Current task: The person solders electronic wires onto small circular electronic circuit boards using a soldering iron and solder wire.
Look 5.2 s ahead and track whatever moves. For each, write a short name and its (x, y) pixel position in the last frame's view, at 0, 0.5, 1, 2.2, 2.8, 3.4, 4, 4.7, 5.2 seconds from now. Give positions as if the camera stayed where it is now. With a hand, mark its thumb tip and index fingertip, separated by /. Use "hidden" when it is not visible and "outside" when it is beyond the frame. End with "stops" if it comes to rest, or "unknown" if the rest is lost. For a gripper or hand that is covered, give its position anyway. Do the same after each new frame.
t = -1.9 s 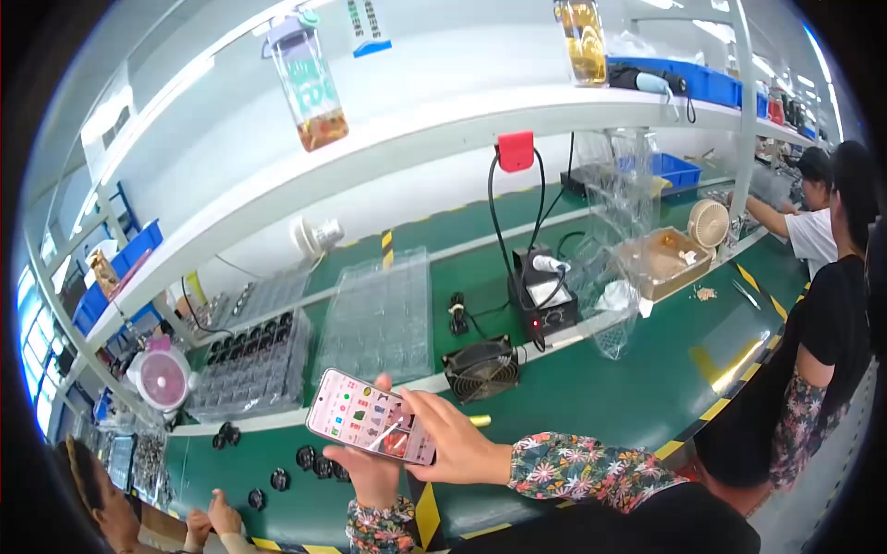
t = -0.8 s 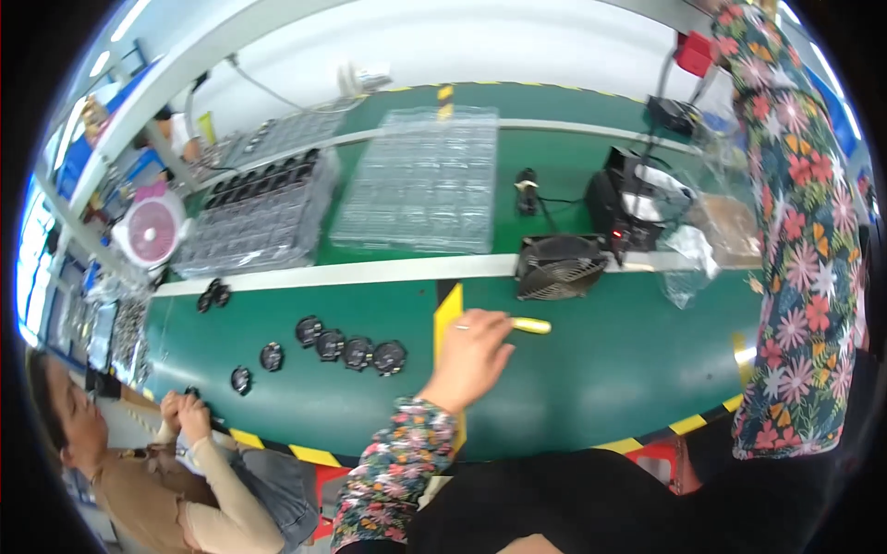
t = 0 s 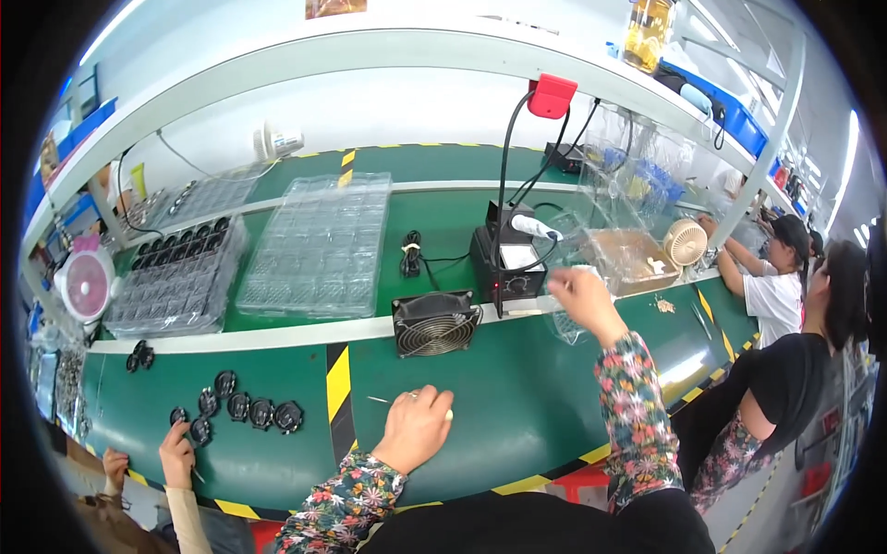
yellow-handled pick tool: (432, 411) (430, 425) (586, 418) hidden hidden (362, 454) (369, 467) hidden hidden
white-handled soldering iron: (531, 226) (537, 236) (605, 336) (508, 422) (460, 434) (483, 407) (503, 393) (514, 376) (513, 375)
round black electronic casing: (288, 415) (288, 415) (288, 415) (288, 415) (289, 420) (424, 412) (438, 415) stops
left hand: (452, 413)/(454, 399) (458, 417)/(460, 402) (629, 416)/(631, 386) (605, 468)/(611, 441) (318, 433)/(303, 418) (429, 432)/(428, 410) (455, 440)/(447, 420) (257, 538)/(261, 535) (260, 545)/(263, 545)
right hand: (558, 290)/(562, 276) (539, 229)/(539, 216) (595, 302)/(596, 297) (547, 359)/(540, 336) (517, 376)/(498, 354) (537, 371)/(518, 354) (536, 355)/(526, 352) (570, 330)/(553, 323) (569, 327)/(551, 322)

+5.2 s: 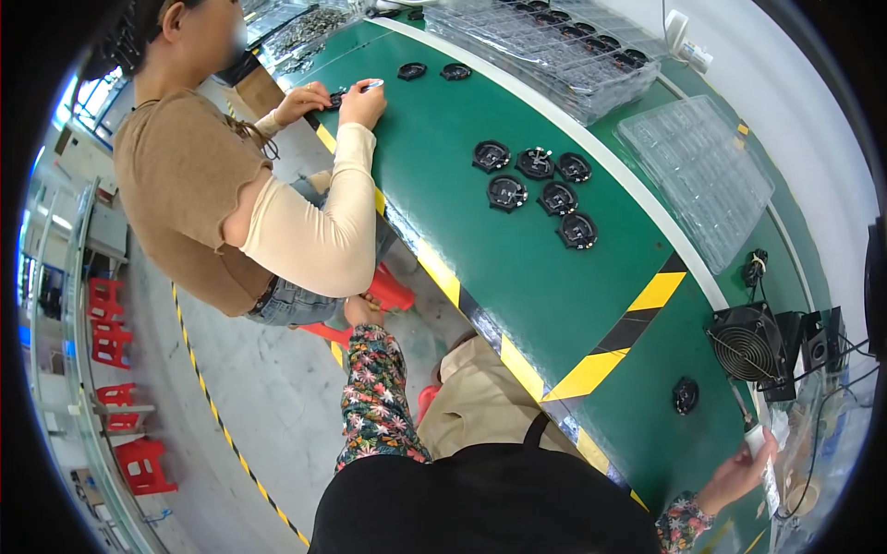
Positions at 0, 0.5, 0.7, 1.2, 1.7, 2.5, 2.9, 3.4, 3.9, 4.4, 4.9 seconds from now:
yellow-handled pick tool: hidden (367, 319) (449, 390) (752, 400) (651, 395) (669, 407) (723, 424) (712, 410) (714, 405) (709, 398) (704, 401)
white-handled soldering iron: (759, 445) (757, 445) (745, 453) (746, 456) (743, 444) (741, 446) (735, 451) (738, 454) (739, 455) (741, 452) (737, 446)
left hand: (360, 284)/(363, 287) (390, 312)/(389, 317) (462, 395)/(455, 390) (765, 400)/(741, 402) (659, 410)/(675, 398) (681, 418)/(691, 404) (739, 453)/(733, 424) (725, 441)/(716, 405) (731, 425)/(719, 406) (730, 402)/(719, 397) (727, 398)/(713, 393)
right hand: (777, 450)/(774, 432) (772, 449)/(769, 432) (759, 457)/(758, 442) (747, 441)/(747, 432) (745, 432)/(741, 427) (753, 442)/(749, 436) (747, 445)/(743, 440) (752, 448)/(746, 440) (751, 452)/(745, 442) (750, 448)/(746, 440) (749, 440)/(743, 435)

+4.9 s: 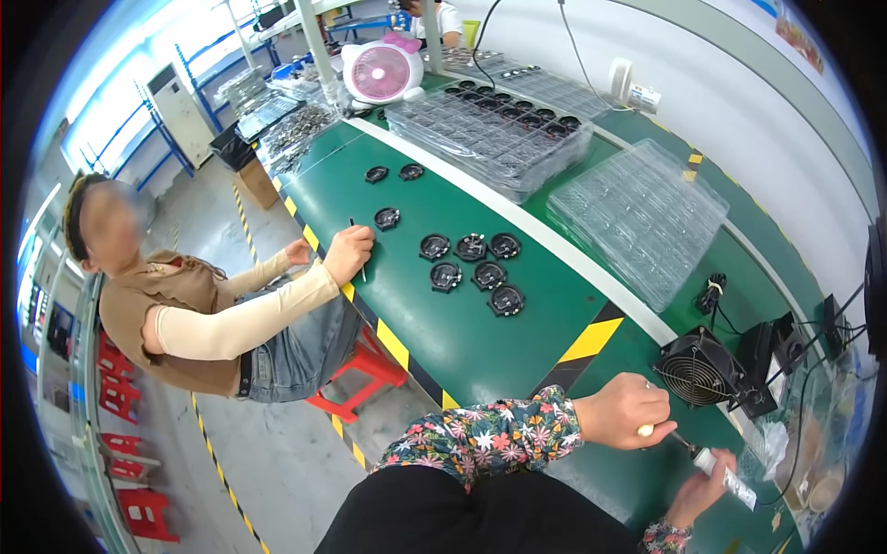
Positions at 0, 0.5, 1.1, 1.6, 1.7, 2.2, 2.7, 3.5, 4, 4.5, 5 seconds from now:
white-handled soldering iron: (717, 470) (718, 475) (710, 478) (708, 483) (708, 482) (699, 483) (699, 481) (697, 479) (694, 482) stops
right hand: (729, 460)/(722, 457) (730, 465)/(725, 465) (708, 458)/(706, 458) (703, 457)/(701, 458) (702, 459)/(700, 458) (691, 459)/(692, 460) (689, 458)/(689, 456) (687, 454)/(686, 454) (683, 457)/(685, 460) stops

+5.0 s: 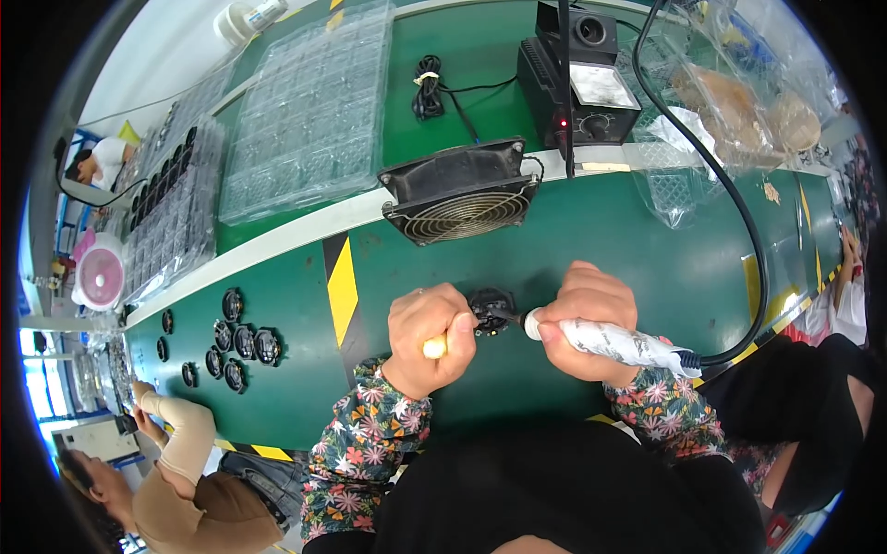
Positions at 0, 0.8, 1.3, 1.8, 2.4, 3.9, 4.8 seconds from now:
white-handled soldering iron: (596, 339) (629, 264) (625, 261) (628, 269) (602, 318) (597, 342) (604, 338)
right hand: (546, 329)/(553, 321) (607, 269)/(607, 241) (627, 252)/(605, 243) (603, 262)/(603, 255) (550, 316)/(556, 304) (546, 337)/(554, 326) (556, 328)/(562, 320)

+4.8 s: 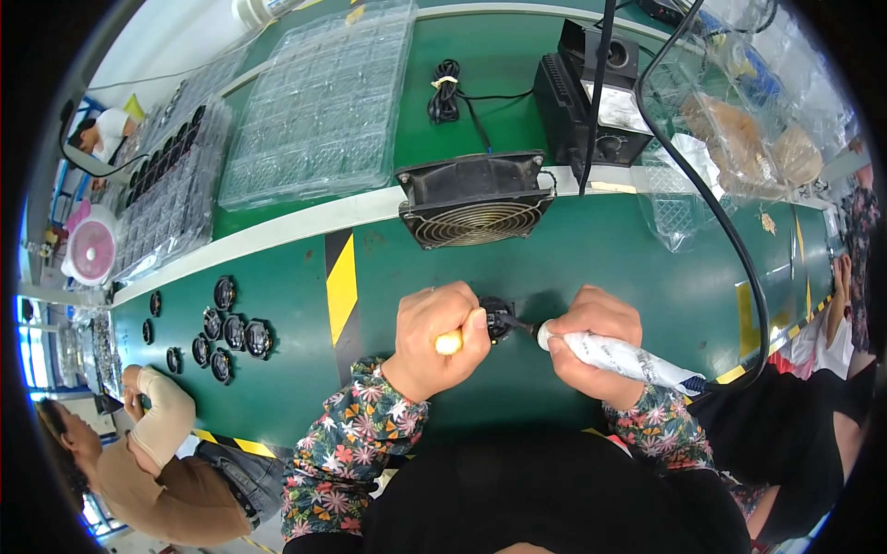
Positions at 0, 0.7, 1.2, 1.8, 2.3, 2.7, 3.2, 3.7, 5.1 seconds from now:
yellow-handled pick tool: (450, 342) (449, 338) (452, 333) (454, 326) (453, 331) (453, 335) (451, 353) (465, 357) (432, 354)
white-handled soldering iron: (604, 352) (602, 354) (606, 353) (606, 346) (602, 348) (590, 366) (632, 340) (637, 310) (613, 332)
round black electronic casing: (495, 319) (495, 319) (495, 319) (495, 319) (495, 319) (495, 319) (502, 316) (769, 257) (769, 257)
right hand: (557, 339)/(565, 332) (557, 342)/(565, 335) (561, 341)/(566, 334) (561, 337)/(568, 333) (556, 342)/(561, 332) (543, 355)/(549, 350) (593, 328)/(602, 309) (622, 318)/(620, 274) (557, 322)/(576, 321)

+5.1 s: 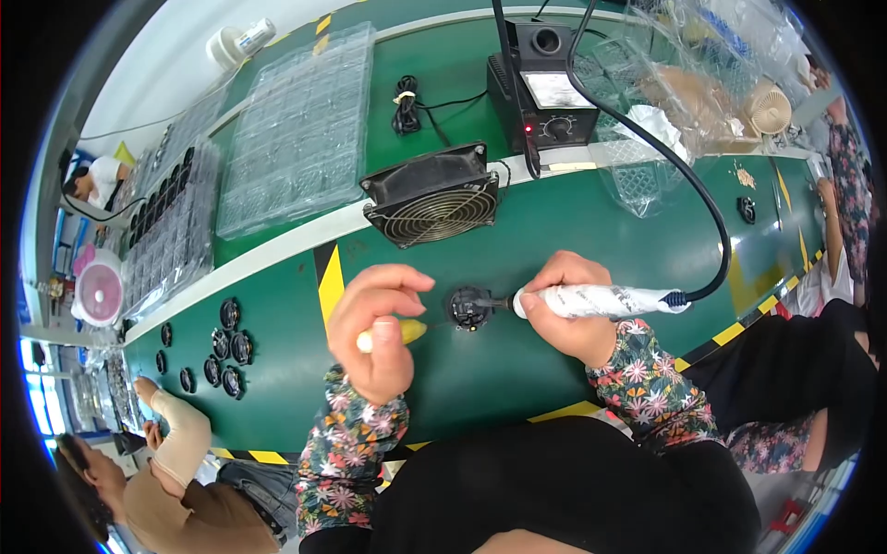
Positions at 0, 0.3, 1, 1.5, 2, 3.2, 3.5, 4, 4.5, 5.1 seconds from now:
yellow-handled pick tool: (399, 332) (422, 334) (417, 341) (412, 336) (410, 335) (422, 334) (423, 333) (424, 331) (424, 330) hidden
white-handled soldering iron: (582, 301) (579, 305) (574, 308) (573, 311) (570, 327) (578, 312) (577, 316) (576, 323) (577, 318) (576, 312)
left hand: (399, 311)/(417, 301) (443, 343)/(439, 320) (453, 328)/(448, 320) (448, 312)/(445, 315) (449, 309)/(441, 315) (457, 307)/(450, 316) unknown
right hand: (525, 298)/(543, 295) (521, 302)/(540, 298) (515, 305)/(532, 300) (513, 306)/(530, 301) (510, 319)/(525, 313) (523, 305)/(534, 304) (521, 309)/(534, 306) (520, 313)/(533, 310) (523, 311)/(536, 309) (523, 306)/(537, 303)

